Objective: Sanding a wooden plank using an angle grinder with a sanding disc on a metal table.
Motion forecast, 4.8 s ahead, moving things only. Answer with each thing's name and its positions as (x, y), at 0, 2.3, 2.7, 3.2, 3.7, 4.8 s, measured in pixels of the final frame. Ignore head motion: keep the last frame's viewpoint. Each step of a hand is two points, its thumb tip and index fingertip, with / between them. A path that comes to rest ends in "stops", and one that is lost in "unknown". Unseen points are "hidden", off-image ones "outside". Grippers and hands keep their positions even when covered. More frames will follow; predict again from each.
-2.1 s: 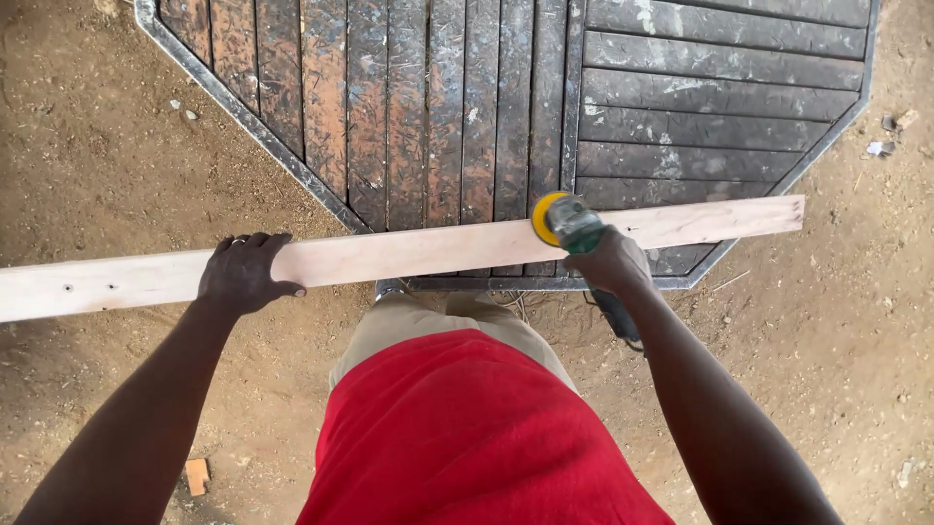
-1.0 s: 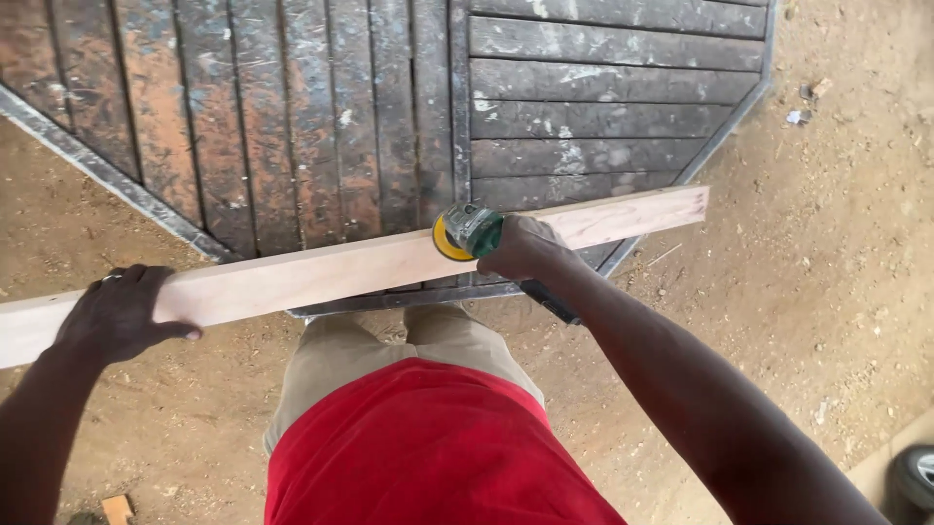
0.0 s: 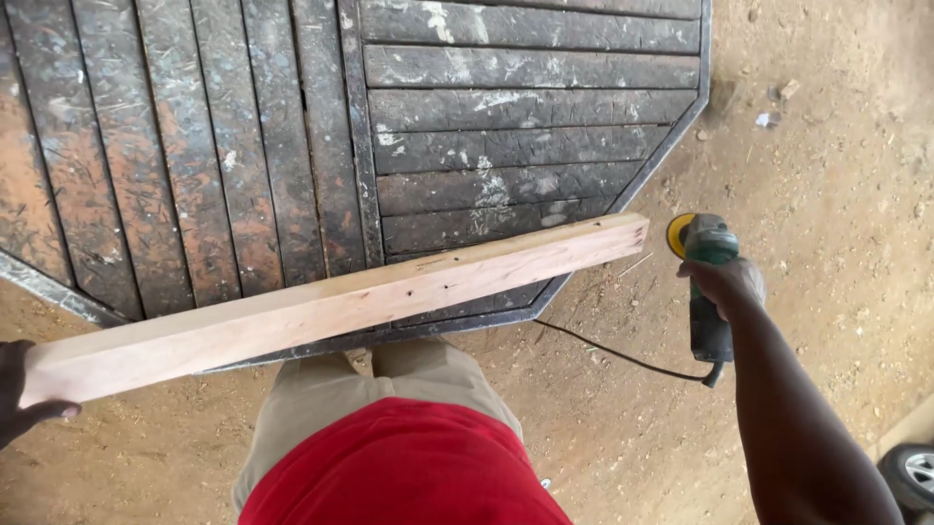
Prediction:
long pale wooden plank: (233, 331) (244, 336) (222, 359) (207, 376) (206, 375) (226, 368)
green angle grinder with yellow sanding disc: (711, 277) (696, 304) (671, 352) (491, 359) (477, 353) (389, 401)
left hand: (83, 404)/(38, 340) (88, 418)/(38, 363) (71, 420)/(38, 406) (252, 392)/(234, 315) (235, 391)/(233, 322) (244, 389)/(242, 327)
right hand: (679, 275)/(713, 276) (667, 302)/(700, 306) (641, 347)/(656, 348) (463, 372)/(503, 346) (443, 361)/(486, 346) (370, 426)/(396, 377)

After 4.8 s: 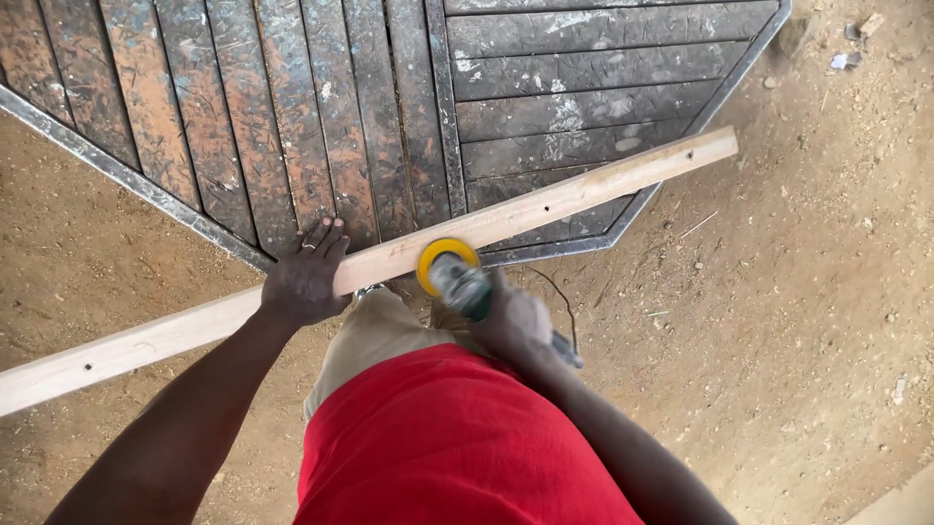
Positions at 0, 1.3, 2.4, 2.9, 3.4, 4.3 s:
long pale wooden plank: (333, 279) (331, 276) (382, 262) stops
green angle grinder with yellow sanding disc: (485, 302) (569, 250) (700, 135) (726, 196) (764, 117) (703, 127)
left hand: (349, 297)/(345, 242) (366, 296)/(342, 248) (480, 248)/(458, 215) stops
right hand: (469, 323)/(489, 282) (541, 268)/(579, 244) (678, 154)/(700, 136) (693, 197)/(721, 195) (733, 126)/(764, 116) (677, 146)/(704, 123)

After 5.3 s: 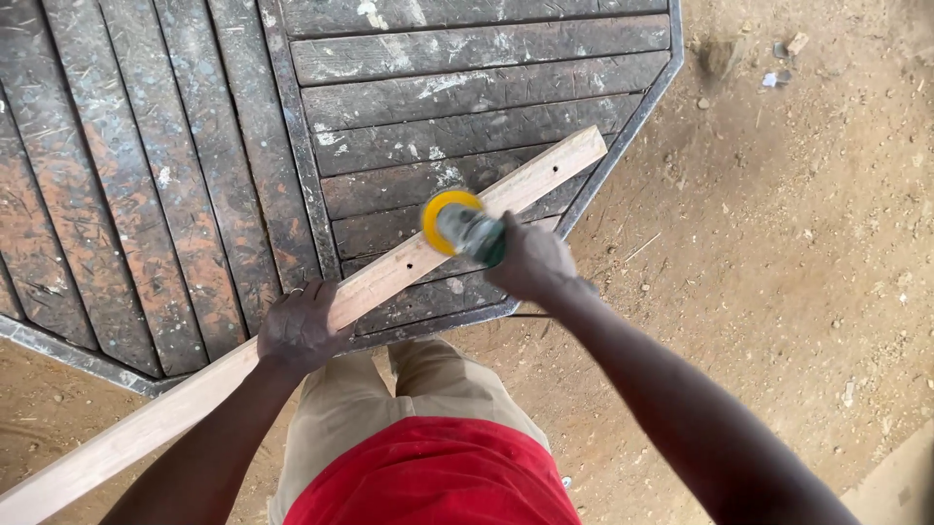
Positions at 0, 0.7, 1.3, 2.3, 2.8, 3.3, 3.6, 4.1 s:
green angle grinder with yellow sanding disc: (496, 248) (630, 167) (661, 191) (606, 222) (631, 201) (517, 248) (618, 182) (561, 193)
right hand: (486, 278)/(502, 229) (599, 195)/(636, 158) (625, 204)/(655, 190) (570, 238)/(597, 225) (603, 213)/(629, 202) (503, 279)/(522, 231) (593, 210)/(623, 182) (538, 228)/(567, 197)

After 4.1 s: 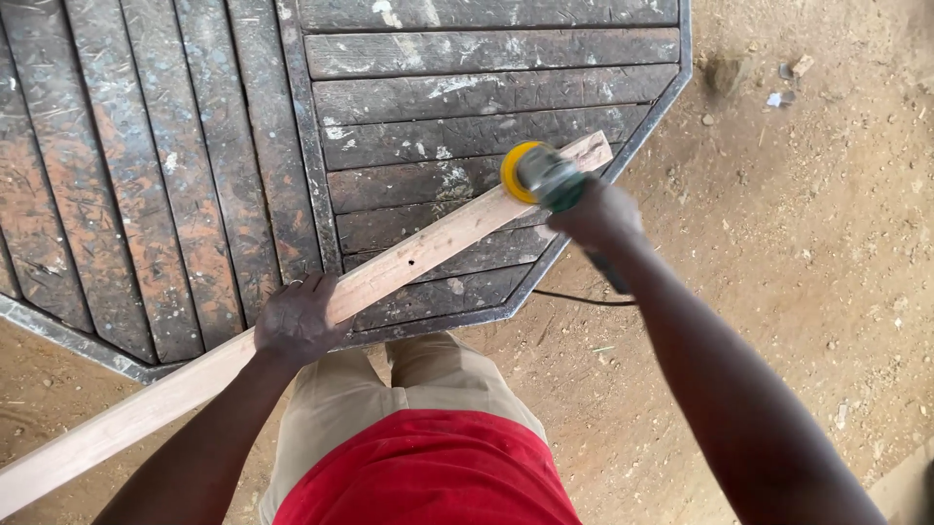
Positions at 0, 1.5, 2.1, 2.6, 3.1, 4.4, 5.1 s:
long pale wooden plank: (233, 359) (239, 352) (243, 351) (241, 353) (246, 351) (223, 367) (207, 373)
green angle grinder with yellow sanding disc: (566, 195) (654, 247) (659, 214) (652, 192) (641, 169) (541, 243) (314, 374)
left hand: (354, 322)/(332, 292) (352, 321)/(331, 288) (353, 323)/(328, 290) (349, 321)/(327, 294) (351, 323)/(328, 292) (352, 320)/(328, 291) (150, 444)/(85, 391)
right hand: (543, 229)/(572, 200) (624, 244)/(648, 243) (619, 211)/(645, 207) (621, 208)/(649, 195) (611, 190)/(639, 174) (524, 273)/(551, 246) (275, 416)/(322, 350)

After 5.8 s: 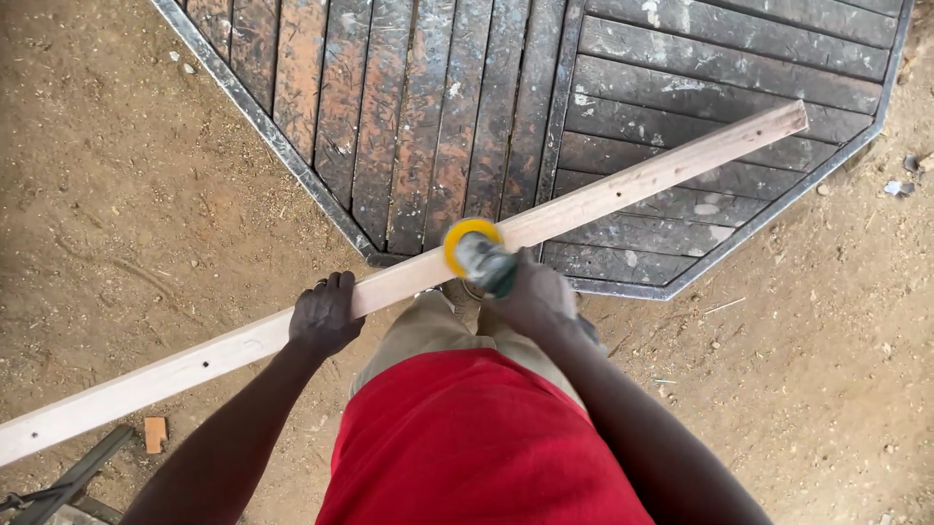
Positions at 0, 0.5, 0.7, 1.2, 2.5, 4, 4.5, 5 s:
long pale wooden plank: (416, 274) (412, 276) (413, 275) (405, 273) (413, 276) (409, 253) (416, 189) (426, 187)
green angle grinder with yellow sanding disc: (508, 279) (654, 241) (537, 273) (680, 234) (508, 259) (876, 260) (798, 392) (781, 421)
left hand: (362, 321)/(347, 290) (361, 318)/(348, 291) (360, 321)/(348, 291) (360, 312)/(347, 285) (377, 327)/(368, 279) (370, 291)/(362, 249) (409, 214)/(413, 152) (457, 218)/(447, 147)
right hand: (480, 303)/(516, 268) (625, 256)/(662, 234) (515, 304)/(551, 262) (650, 249)/(687, 234) (493, 292)/(515, 252) (838, 253)/(856, 251) (761, 378)/(777, 383) (745, 415)/(788, 415)

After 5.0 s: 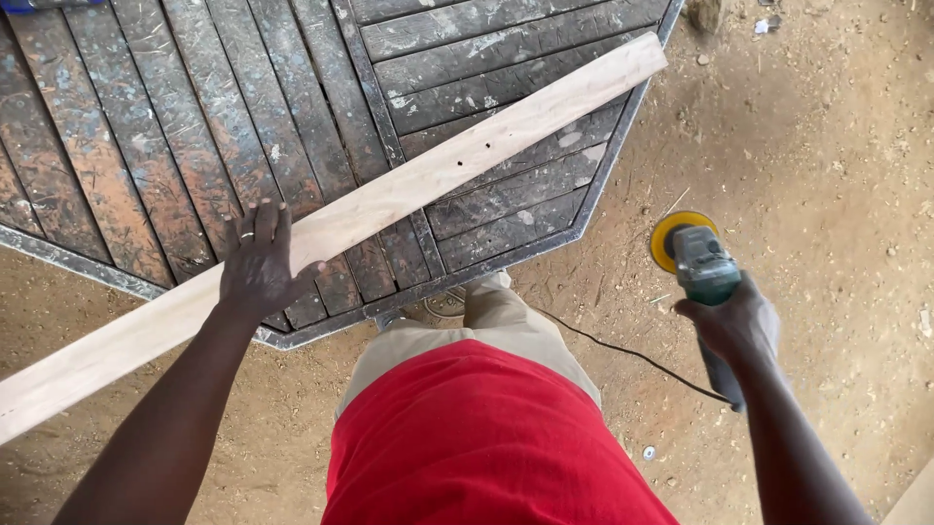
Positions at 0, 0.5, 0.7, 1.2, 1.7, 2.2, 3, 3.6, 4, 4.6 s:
long pale wooden plank: (280, 252) (322, 229) (327, 225) (336, 220) (341, 217) (327, 226) (331, 222) (334, 223) (338, 221) (343, 219)
green angle grinder with yellow sanding disc: (711, 295) (561, 187) (557, 177) (663, 115) (731, 101) (578, 141) (638, 96) (630, 77) (688, 87) (717, 93)
left hand: (324, 264)/(283, 206) (438, 225)/(404, 143) (427, 211)/(402, 145) (404, 223)/(400, 163) (411, 220)/(398, 163) stops
right hand: (676, 306)/(717, 285) (555, 210)/(572, 180) (555, 202)/(566, 166) (656, 136)/(673, 111) (711, 110)/(735, 100) (577, 164)/(587, 138) (623, 120)/(647, 96) (619, 101)/(638, 75) (665, 100)/(685, 91) (693, 101)/(716, 95)

